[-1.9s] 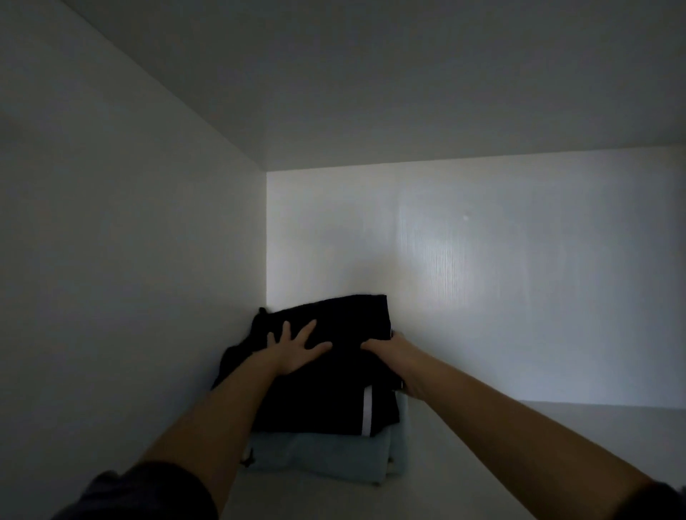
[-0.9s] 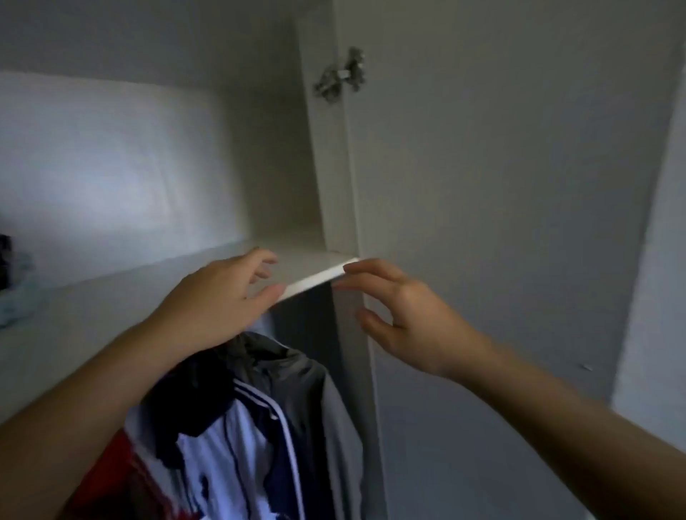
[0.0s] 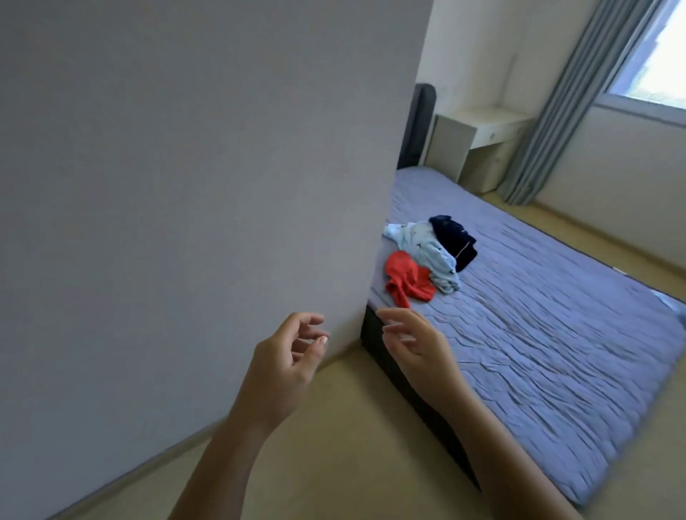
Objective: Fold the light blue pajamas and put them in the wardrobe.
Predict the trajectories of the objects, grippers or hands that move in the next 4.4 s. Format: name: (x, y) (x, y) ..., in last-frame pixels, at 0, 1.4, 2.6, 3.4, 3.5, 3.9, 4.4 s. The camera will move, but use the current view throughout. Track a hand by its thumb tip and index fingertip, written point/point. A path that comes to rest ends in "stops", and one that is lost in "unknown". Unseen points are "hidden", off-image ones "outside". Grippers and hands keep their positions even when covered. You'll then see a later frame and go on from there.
light blue penguin pajama top: (428, 250) (428, 250) (451, 196) (552, 162) (560, 165) (587, 184) (589, 203)
left hand: (323, 341)/(326, 328) (436, 259)/(437, 258) (451, 168)/(458, 166) (585, 71)/(610, 62) (598, 77)/(620, 75) (600, 90)/(615, 94) (562, 186)/(570, 181)
right hand: (388, 338)/(374, 318) (474, 261)/(470, 258) (476, 217)/(484, 210) (594, 143)/(581, 153) (639, 127)/(618, 140) (654, 160)/(652, 155) outside

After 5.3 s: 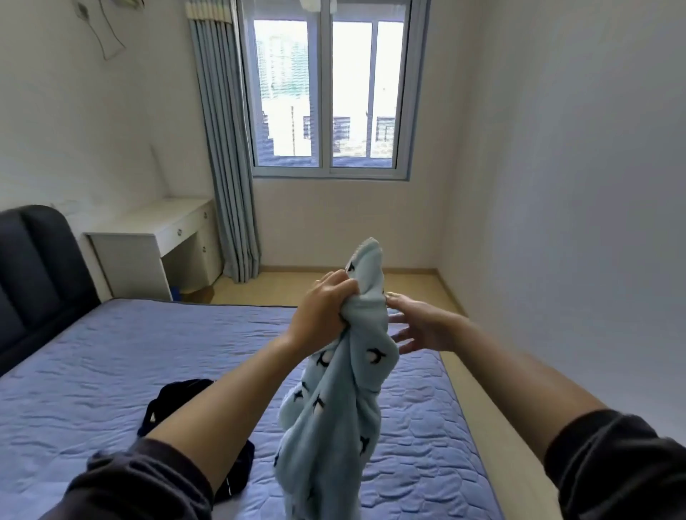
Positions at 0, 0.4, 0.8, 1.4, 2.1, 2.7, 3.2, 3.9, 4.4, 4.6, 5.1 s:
light blue penguin pajama top: (338, 402) (324, 399) (358, 406) (345, 452) (320, 435) (379, 450) (374, 395) (379, 427) (375, 467) outside outside
left hand: (337, 308)/(348, 302) (295, 306)/(310, 297) (299, 307)/(291, 306) (324, 321)/(327, 321) (302, 296)/(313, 298) (338, 421)/(344, 386) (318, 310)/(307, 305) (294, 311)/(304, 316) (337, 337)/(332, 331) (323, 477)/(322, 473) outside
right hand: (378, 299)/(377, 300) (366, 298)/(364, 291) (356, 292)/(359, 283) (347, 362)/(322, 345) (348, 379)/(341, 362) (380, 340)/(375, 326) (415, 347)/(422, 327) (449, 335)/(433, 340) (409, 339)/(408, 331) (391, 460)/(391, 448) outside

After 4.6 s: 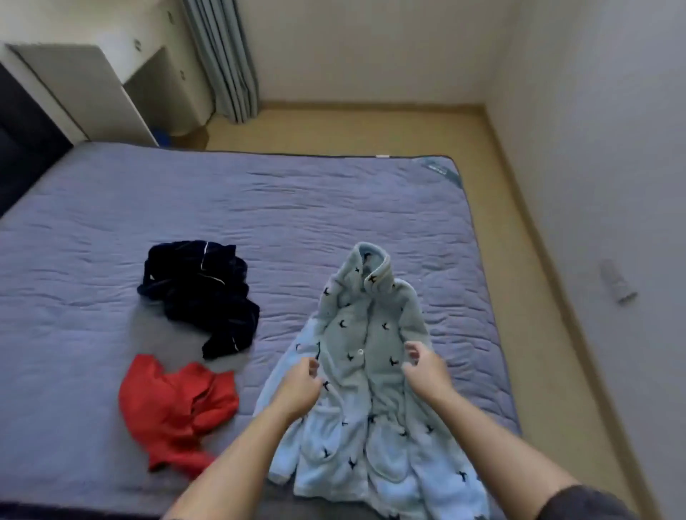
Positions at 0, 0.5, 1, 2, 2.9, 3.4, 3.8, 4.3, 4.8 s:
light blue penguin pajama top: (367, 386) (367, 386) (367, 386) (367, 386) (359, 395) (358, 406) (356, 397) (358, 395) (365, 398)
red garment: (177, 410) (177, 410) (173, 402) (195, 368) stops
left hand: (318, 376)/(318, 367) (268, 457)/(268, 454) (186, 431)/(189, 405) (310, 488)/(303, 443) (261, 501)/(264, 500) outside/(308, 518) (366, 511)/(372, 484) (398, 502)/(402, 478) (407, 493)/(408, 478)
right hand: (403, 362)/(404, 344) (342, 431)/(336, 424) (233, 428)/(236, 402) (341, 453)/(342, 419) outside/(425, 498) outside (474, 503)/(498, 473) (520, 457)/(535, 438) outside

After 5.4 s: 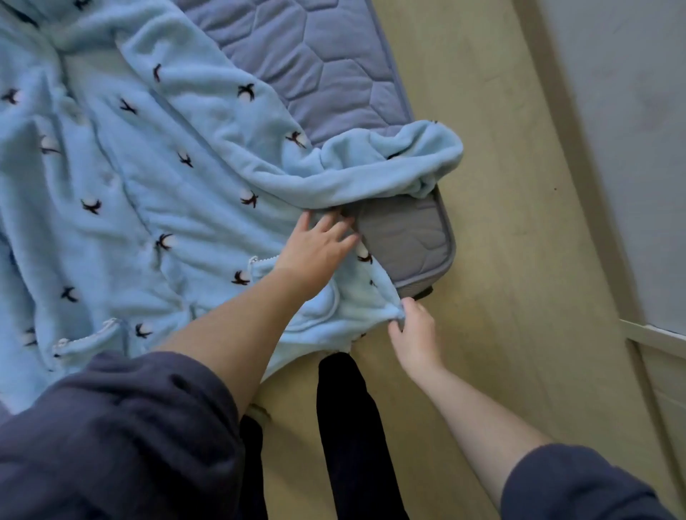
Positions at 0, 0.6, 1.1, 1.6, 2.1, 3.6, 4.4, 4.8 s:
light blue penguin pajama top: (161, 209) (167, 204) (156, 218) (151, 222) (134, 229) (34, 250) (149, 217) (155, 208)
left hand: (326, 250)/(355, 227) (332, 248)/(347, 230) (164, 374)/(146, 348) (98, 419)/(110, 409) (110, 441)/(119, 439) outside (19, 317)/(21, 316) (31, 317)/(51, 330)
right hand: (393, 320)/(396, 315) (414, 311)/(409, 312) (300, 357)/(299, 367) (177, 363)/(189, 362) (219, 356)/(229, 351) outside (86, 245)/(94, 205) (125, 246)/(129, 214)

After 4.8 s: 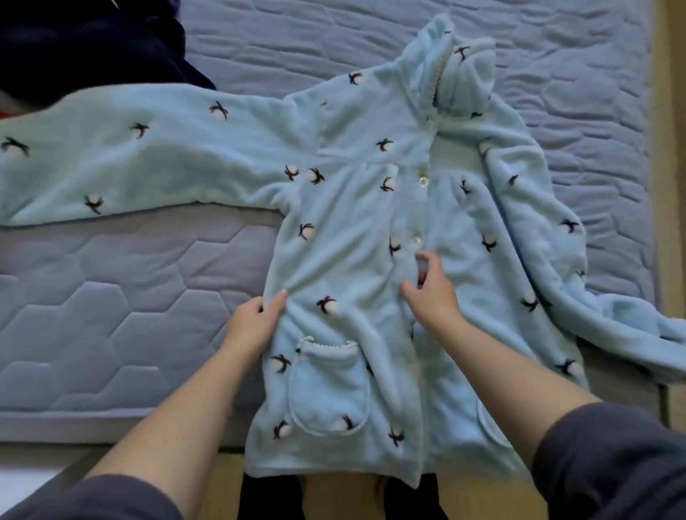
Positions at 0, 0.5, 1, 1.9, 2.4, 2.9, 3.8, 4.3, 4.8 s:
light blue penguin pajama top: (413, 257) (414, 263) (414, 266) (415, 254) (416, 258) (413, 244) (345, 211) (344, 206) (388, 228)
left hand: (284, 292)/(286, 312) (275, 384)/(275, 393) (268, 453)/(270, 453) (268, 283)/(265, 299) (281, 205)/(280, 208) (111, 172)/(100, 177) outside outside outside/(239, 50)
right hand: (404, 282)/(414, 257) (399, 354)/(404, 359) (409, 379)/(421, 379) (365, 293)/(372, 256) (346, 228)/(361, 194) (285, 209)/(299, 167) (194, 182)/(206, 140) (155, 171)/(175, 137) (267, 38)/(198, 79)

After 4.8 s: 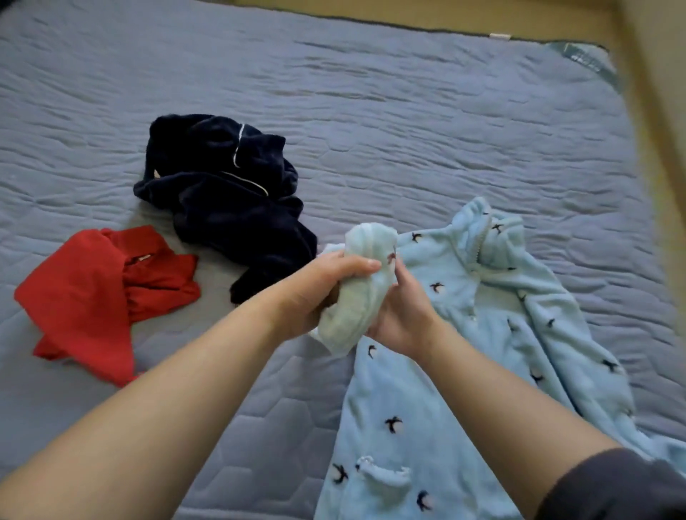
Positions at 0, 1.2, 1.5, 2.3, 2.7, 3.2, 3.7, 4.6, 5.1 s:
light blue penguin pajama top: (461, 370) (492, 412) (507, 412) (561, 359) (586, 329) (561, 337) (527, 345) (512, 350) (513, 337)
left hand: (380, 268)/(389, 277) (533, 463)/(530, 470) (559, 463)/(557, 470) (584, 286)/(581, 278) (572, 255)/(567, 254) (563, 253)/(549, 238) (479, 226)/(461, 231) (490, 256)/(464, 235) (492, 267)/(465, 242)
right hand: (390, 252)/(341, 268) (650, 490)/(665, 440) outside outside/(684, 343) outside (677, 307)/(669, 300) (522, 252)/(518, 254) (512, 217)/(516, 203) (512, 206)/(512, 202)

